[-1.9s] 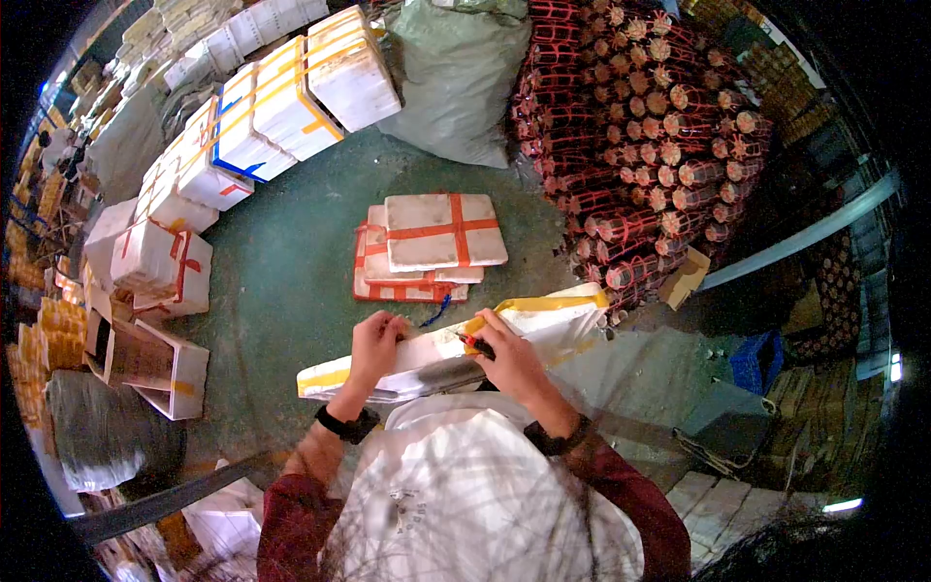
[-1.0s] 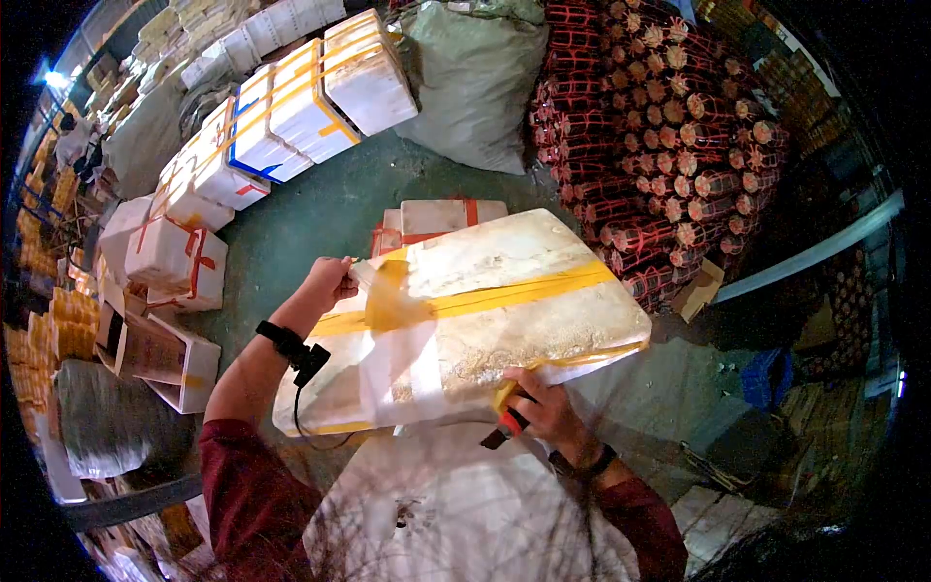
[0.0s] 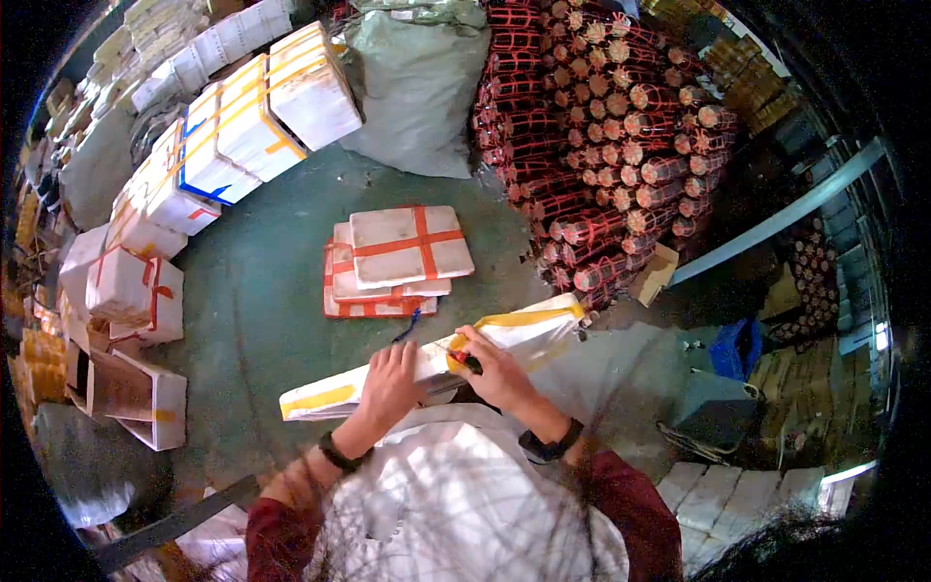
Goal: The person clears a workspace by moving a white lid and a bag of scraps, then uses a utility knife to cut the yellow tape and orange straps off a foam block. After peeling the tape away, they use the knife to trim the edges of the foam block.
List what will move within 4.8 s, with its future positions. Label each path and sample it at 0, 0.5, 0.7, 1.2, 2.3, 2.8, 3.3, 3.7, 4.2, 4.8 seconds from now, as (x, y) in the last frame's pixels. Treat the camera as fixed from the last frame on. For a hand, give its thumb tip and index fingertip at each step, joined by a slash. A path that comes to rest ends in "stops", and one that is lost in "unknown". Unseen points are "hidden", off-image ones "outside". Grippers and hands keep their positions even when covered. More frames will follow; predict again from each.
white foam lid: (433, 362) (426, 355) (381, 339) (360, 309) (342, 347) (346, 345) (336, 360) (337, 356) (368, 347) (519, 322)
red and black utility knife: (467, 359) (553, 343) (642, 317) (565, 278) (464, 309) (477, 306) (455, 318) (474, 302) (501, 291) (567, 359)
yellow packing tape: (509, 322) (519, 334) (437, 245) (422, 267) (447, 329) (447, 317) (443, 336) (460, 318) (464, 316) (544, 314)
left hand: (425, 384)/(413, 346) (397, 369)/(388, 341) (341, 346)/(326, 326) (289, 344)/(271, 317) (306, 359)/(294, 330) (301, 364)/(286, 332) (304, 371)/(292, 339) (305, 370)/(292, 338) (311, 383)/(293, 347) (434, 349)/(433, 312)
right hand: (460, 369)/(465, 351) (524, 340)/(532, 339) (612, 312)/(619, 313) (544, 289)/(546, 279) (462, 323)/(464, 302) (464, 312)/(465, 287) (461, 330)/(460, 310) (468, 309)/(475, 294) (473, 311)/(470, 298) (580, 315)/(572, 320)

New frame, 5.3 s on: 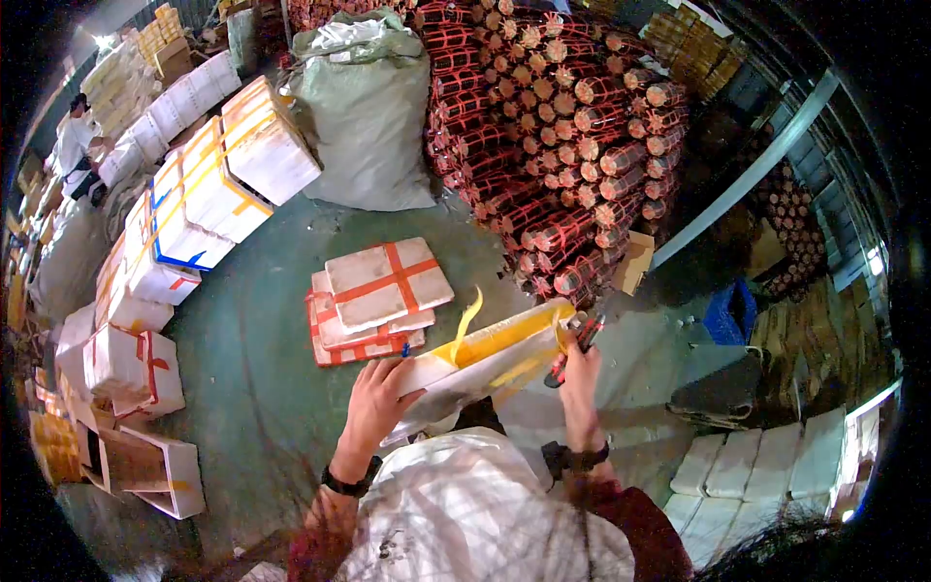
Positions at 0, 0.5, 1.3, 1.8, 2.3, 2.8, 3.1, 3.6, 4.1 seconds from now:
white foam lid: (473, 367) (469, 371) (468, 373) (467, 383) (449, 381) (438, 365) (435, 372) (458, 397) (464, 381)
red and black utility knife: (573, 354) (476, 374) (493, 344) (520, 337) (505, 353) (564, 358) (549, 356) (518, 367) (568, 345)
yellow packing tape: (509, 339) (484, 356) (475, 355) (486, 368) (469, 372) (502, 359) (494, 360) (475, 403) (507, 373)
left hand: (422, 393)/(411, 360) (435, 398)/(436, 373) (418, 410)/(434, 380) (390, 405)/(406, 380) (424, 346)/(427, 344) (350, 360)/(360, 348) (332, 349)/(349, 342) (433, 363)/(449, 366) (420, 357)/(423, 345)
right hand: (570, 329)/(567, 338) (452, 395)/(462, 360) (485, 351)/(497, 344) (506, 353)/(516, 353) (480, 348)/(483, 353) (545, 353)/(549, 355) (526, 346)/(525, 338) (493, 376)/(493, 372) (550, 349)/(549, 348)

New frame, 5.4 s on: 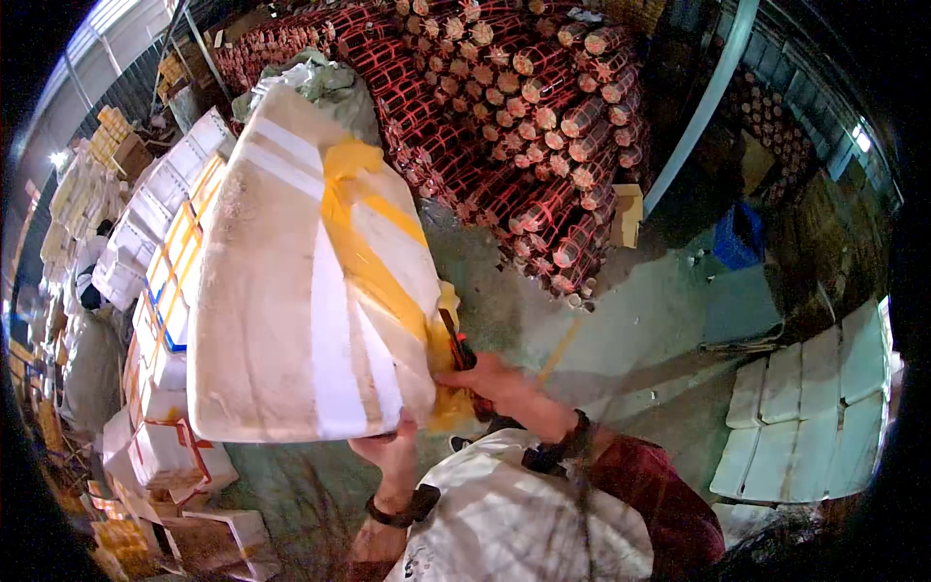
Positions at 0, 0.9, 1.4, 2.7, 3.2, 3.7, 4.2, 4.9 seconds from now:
white foam lid: (313, 291) (385, 352) (424, 414) (522, 425) (537, 396) (586, 383) (581, 374) (466, 376)
red and black utility knife: (463, 356) (554, 313) (521, 310) (647, 289) (625, 279) (698, 271) (700, 261) (504, 366)
yellow packing tape: (381, 269) (473, 292) (491, 367) (546, 377) (567, 354) (625, 323) (617, 325) (507, 329)
left hand: (405, 407)/(355, 394) (279, 411)/(301, 391) (327, 437)/(312, 421) (380, 467)/(372, 450) (482, 439)/(478, 413) (493, 410)/(488, 387) (497, 408)/(492, 386) (477, 395)/(481, 365)
right hand: (436, 374)/(454, 381) (530, 307)/(540, 303) (504, 325)/(503, 317) (652, 285)/(643, 296) (652, 285)/(632, 287) (708, 257)/(704, 265) (689, 247)/(694, 255) (517, 375)/(507, 354)

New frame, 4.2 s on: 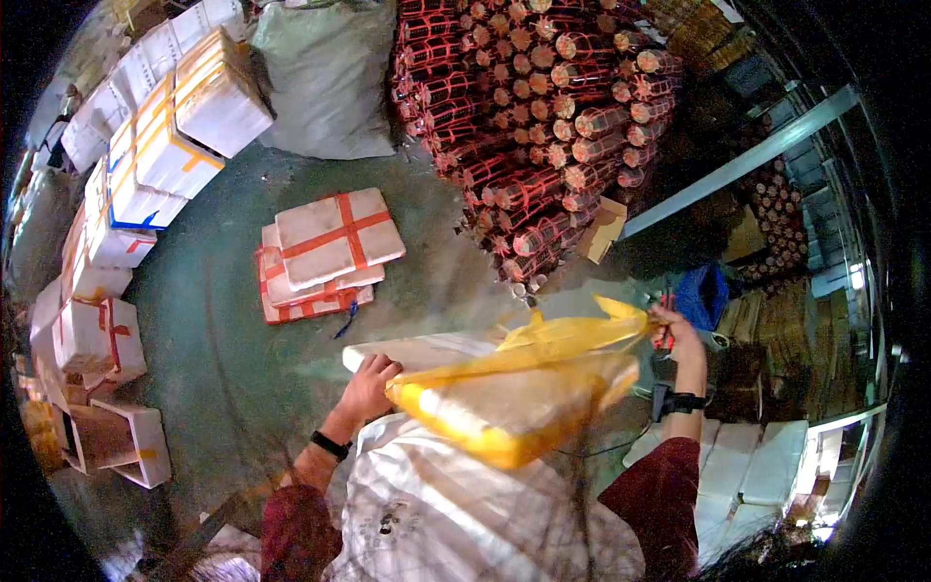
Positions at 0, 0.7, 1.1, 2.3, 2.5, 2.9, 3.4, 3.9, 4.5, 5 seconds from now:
white foam lid: (498, 390) (375, 360) (357, 372) (389, 379) (381, 374) (365, 375) (386, 381) (367, 385) (368, 379) (432, 383)
red and black utility knife: (663, 323) (417, 364) (485, 329) (489, 305) (488, 309) (468, 333) (507, 313) (505, 346) (480, 350) (508, 352)
yellow packing tape: (553, 349) (433, 325) (441, 345) (446, 337) (443, 334) (420, 336) (443, 344) (438, 337) (437, 357) (469, 374)
left hand: (401, 394)/(402, 371) (380, 383)/(394, 353) (371, 380)/(382, 356) (386, 388)/(397, 365) (379, 388)/(391, 362) (356, 388)/(359, 363) (369, 395)/(379, 375) (348, 398)/(355, 371) (318, 388)/(316, 363) (404, 390)/(408, 368)
right hand: (658, 305)/(659, 314) (428, 379)/(425, 352) (481, 341)/(482, 324) (488, 321)/(501, 317) (489, 322)/(501, 314) (453, 343)/(468, 325) (507, 329)/(520, 318) (488, 354)/(499, 337) (468, 365)/(472, 366) (491, 354)/(491, 362)

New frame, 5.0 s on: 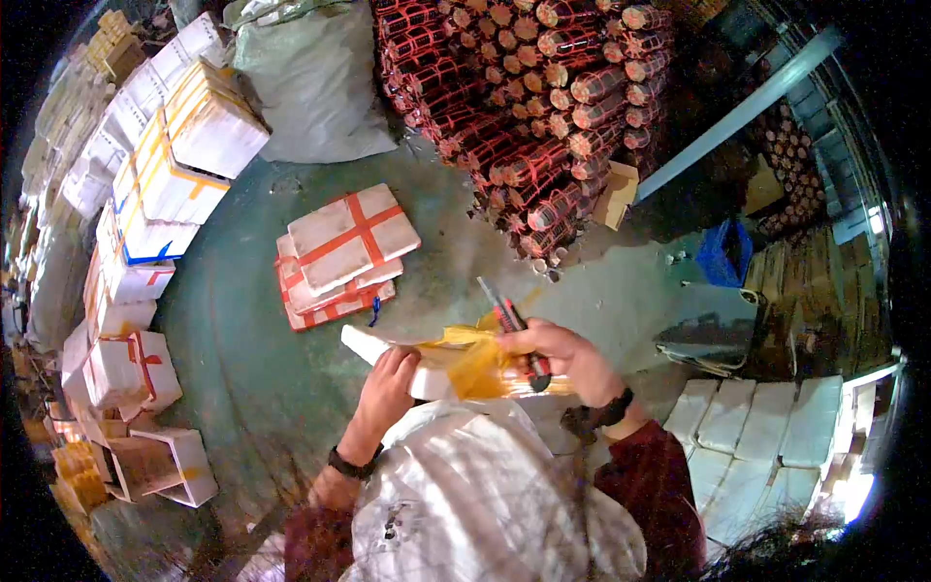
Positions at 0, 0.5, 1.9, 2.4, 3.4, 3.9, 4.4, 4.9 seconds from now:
white foam lid: (444, 371) (454, 336) (436, 349) (437, 381) (420, 361) (400, 374) (434, 381) (434, 371)
red and black utility knife: (515, 332) (556, 313) (544, 274) (516, 344) (588, 321) (508, 344) (535, 303) (513, 343)
yellow packing tape: (477, 358) (511, 325) (482, 295) (483, 349) (459, 306) (443, 331) (476, 326) (485, 329)
left hand: (416, 380)/(417, 359) (388, 381)/(383, 369) (360, 382)/(349, 363) (353, 414)/(335, 359) (393, 384)/(403, 358) (411, 395)/(414, 372) (399, 401)/(410, 378) (461, 409)/(478, 376)
right hand: (497, 336)/(500, 344) (543, 330)/(557, 332) (528, 286)/(542, 273) (509, 348)/(507, 358) (574, 301)/(569, 308) (489, 360)/(504, 361) (535, 329)/(553, 326) (494, 342)/(499, 353)

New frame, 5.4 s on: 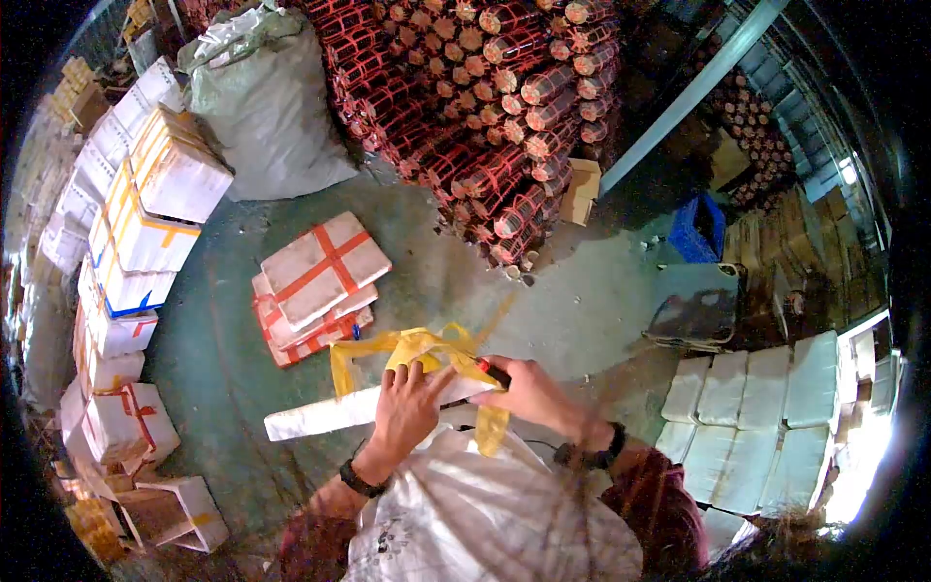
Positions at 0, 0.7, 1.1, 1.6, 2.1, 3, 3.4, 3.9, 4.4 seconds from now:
white foam lid: (381, 404) (432, 386) (416, 400) (419, 355) (413, 352) (298, 292) (321, 282) (311, 291) (195, 310)
red and black utility knife: (492, 372) (537, 292) (535, 301) (483, 333) (507, 350) (630, 289) (409, 299) (479, 274) (649, 276)
yellow packing tape: (429, 356) (443, 327) (431, 334) (468, 371) (468, 340) (364, 296) (379, 302) (413, 320) (551, 290)
left hand: (432, 404)/(452, 363) (319, 395)/(309, 380) (277, 400)/(272, 391) (351, 413)/(361, 397) (412, 361)/(408, 344) (269, 388)/(261, 357) (311, 393)/(298, 360) (264, 404)/(253, 370) (162, 444)/(167, 434)
right hand: (476, 394)/(484, 366) (528, 319)/(539, 315) (526, 326)/(535, 321) (457, 378)/(468, 371) (480, 379)/(487, 372) (634, 261)/(625, 257) (384, 315)/(404, 277) (469, 280)/(476, 269) (639, 276)/(643, 276)

